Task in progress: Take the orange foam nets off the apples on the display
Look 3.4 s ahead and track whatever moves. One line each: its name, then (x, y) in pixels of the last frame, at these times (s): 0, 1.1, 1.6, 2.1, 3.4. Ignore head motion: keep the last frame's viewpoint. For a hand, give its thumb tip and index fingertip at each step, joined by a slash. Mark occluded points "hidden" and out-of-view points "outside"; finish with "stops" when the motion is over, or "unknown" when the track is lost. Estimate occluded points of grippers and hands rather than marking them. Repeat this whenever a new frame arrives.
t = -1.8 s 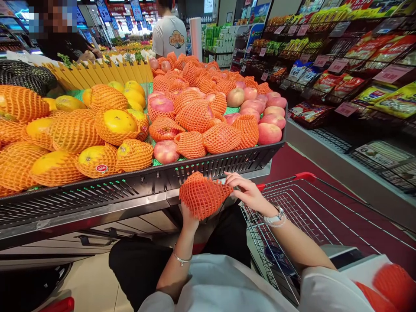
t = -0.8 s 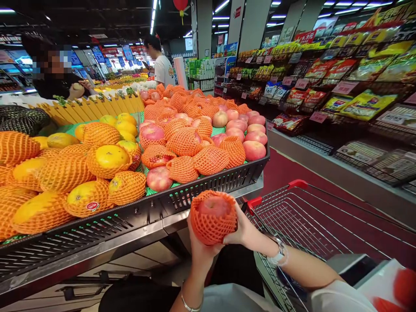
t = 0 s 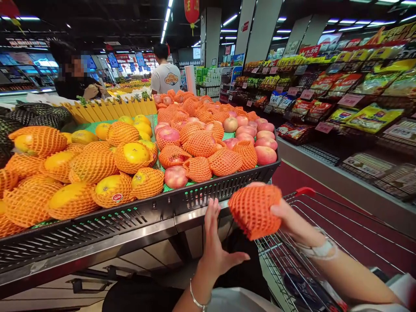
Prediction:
red apple in orange foam net: (255, 211) (233, 124) stops
orange foam net: hidden hidden hidden (294, 180) (206, 219)
left hand: (244, 255)/(215, 208) (188, 220)/(188, 207) (189, 216)/(193, 208) (196, 224)/(199, 216) (197, 226)/(195, 228)

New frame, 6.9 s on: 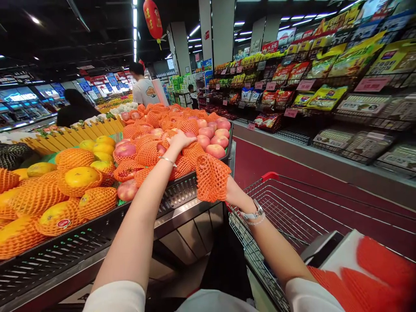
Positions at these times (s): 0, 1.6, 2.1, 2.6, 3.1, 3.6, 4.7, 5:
red and yellow apple: hidden (178, 204) (164, 211) (181, 220) (183, 225) (185, 226) (178, 227) (177, 227)
orange foam net: (212, 179) (193, 205) (181, 211) (187, 220) (191, 224) (187, 225) (180, 226) (179, 226)
right hand: (205, 188)/(204, 165) (194, 217)/(195, 220) (188, 210)/(187, 217) (186, 225)/(182, 231) unknown

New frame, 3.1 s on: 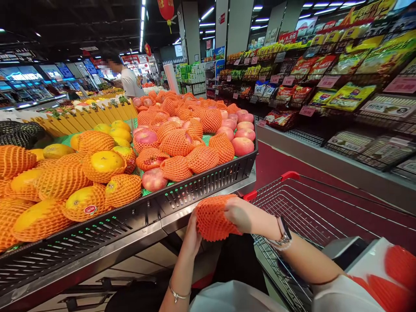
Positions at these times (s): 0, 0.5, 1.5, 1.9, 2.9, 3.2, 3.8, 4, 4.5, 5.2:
red and yellow apple: (210, 218) (208, 219) (200, 220) (200, 220) (198, 228) (197, 225) (200, 223) (200, 219) (198, 217) (203, 218)
orange foam net: (216, 218) (212, 218) (205, 219) (205, 219) (198, 228) (196, 225) (199, 223) (198, 218) (197, 216) (201, 217)
left hand: (196, 212)/(200, 206) (195, 213)/(206, 211) (184, 216)/(194, 209) (184, 216)/(195, 208) unknown

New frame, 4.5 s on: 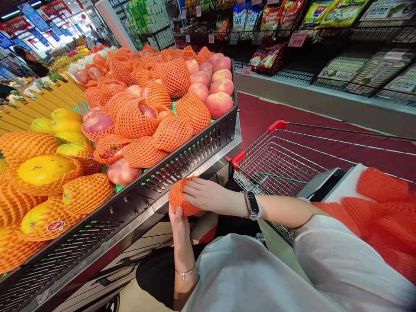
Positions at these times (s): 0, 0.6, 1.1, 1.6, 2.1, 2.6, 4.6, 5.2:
red and yellow apple: (184, 197) (189, 196) (188, 199) (186, 203) (185, 200) (189, 205) hidden (186, 214)
orange foam net: (183, 197) (187, 196) (186, 198) (183, 202) (182, 198) (187, 204) hidden (186, 214)
left hand: (180, 204)/(177, 191) (178, 199)/(184, 191) (176, 201)/(184, 191) (172, 209)/(181, 199) (167, 214)/(183, 197) (168, 208)/(184, 196) unknown
right hand: (187, 200)/(183, 196) (191, 205)/(187, 196) (190, 215)/(186, 189) (192, 217)/(182, 193) (191, 214)/(181, 196) (190, 208)/(185, 203) (189, 195)/(181, 180) (190, 219)/(186, 196)

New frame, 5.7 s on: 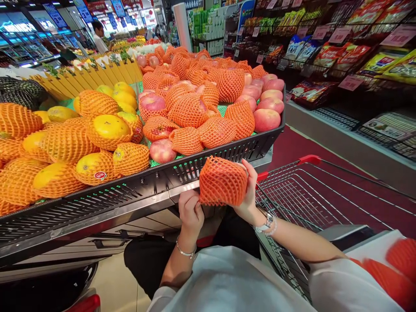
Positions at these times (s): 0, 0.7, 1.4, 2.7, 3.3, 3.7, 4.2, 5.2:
red and yellow apple: (223, 182) (203, 192) (218, 182) (228, 98) stops
orange foam net: (223, 182) (203, 192) (218, 182) (228, 98) stops
orange foam net: hidden hidden hidden hidden hidden (352, 162) (211, 211) (227, 193)
left hand: (201, 200)/(200, 196) (193, 203)/(189, 179) (190, 217)/(182, 177) (178, 185)/(189, 181) (177, 185)/(186, 182) (183, 191)/(193, 190) (188, 203)/(197, 179) (215, 191)/(210, 191)
right hand: (219, 195)/(242, 163) (225, 231)/(215, 174) (222, 190)/(216, 158) unknown

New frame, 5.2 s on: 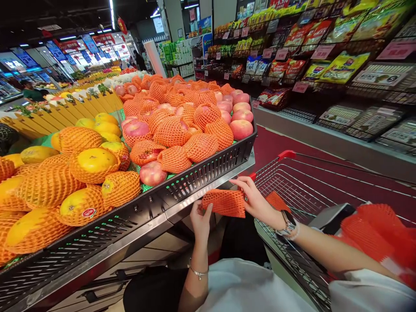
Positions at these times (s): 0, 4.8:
orange foam net: (224, 203) (207, 208)
red apple: (241, 129) (208, 214)
right hand: (243, 197)/(229, 181) (220, 211)/(213, 191)

